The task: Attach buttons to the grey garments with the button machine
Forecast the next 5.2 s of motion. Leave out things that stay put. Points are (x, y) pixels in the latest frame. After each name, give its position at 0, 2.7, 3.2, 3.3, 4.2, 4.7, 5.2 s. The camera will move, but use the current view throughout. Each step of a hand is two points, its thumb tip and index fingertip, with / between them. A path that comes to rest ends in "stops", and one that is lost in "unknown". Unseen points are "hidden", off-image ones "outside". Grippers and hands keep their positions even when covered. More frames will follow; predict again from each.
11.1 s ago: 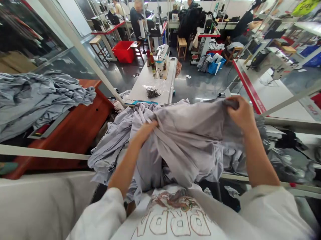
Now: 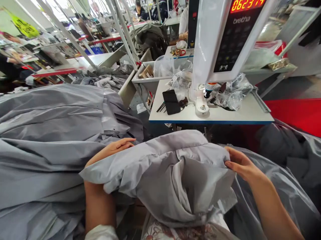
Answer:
grey garment bundle: (168, 173) (192, 184) (188, 186) (188, 186) (180, 181) (182, 192) (193, 189)
left hand: (132, 144)/(135, 141) (173, 154)/(171, 152) (175, 160)/(172, 157) (174, 159)/(173, 157) (157, 169)/(150, 157) (146, 185)/(148, 178) (189, 208)/(182, 175)
right hand: (224, 162)/(222, 160) (165, 207)/(165, 211) (186, 164)/(184, 163) (183, 172)/(181, 173) (195, 156)/(194, 157) (210, 213)/(198, 211) (201, 170)/(199, 172)

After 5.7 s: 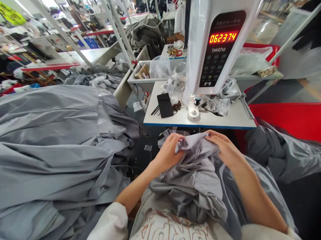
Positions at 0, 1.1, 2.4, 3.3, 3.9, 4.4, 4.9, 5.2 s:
grey garment bundle: (193, 167) (189, 140) (192, 143) (193, 146) (193, 146) (193, 144) (190, 144) (190, 145)
left hand: (185, 149)/(185, 139) (186, 112)/(181, 115) (195, 113)/(194, 110) stops
right hand: (205, 136)/(203, 137) (199, 112)/(199, 114) (199, 111)/(198, 113) (221, 109)/(218, 108) (222, 108)/(221, 107) (218, 108)/(219, 107) (196, 108)/(196, 109) (196, 109)/(196, 109)

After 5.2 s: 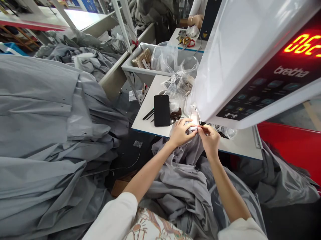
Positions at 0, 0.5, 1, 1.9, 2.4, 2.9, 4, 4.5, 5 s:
right hand: (199, 128)/(198, 127) (200, 130)/(198, 128) (199, 128)/(197, 128) (198, 128)/(195, 128) (198, 128)/(199, 128) (199, 129)/(199, 127) (218, 124)/(217, 125) (217, 124)/(219, 127) unknown

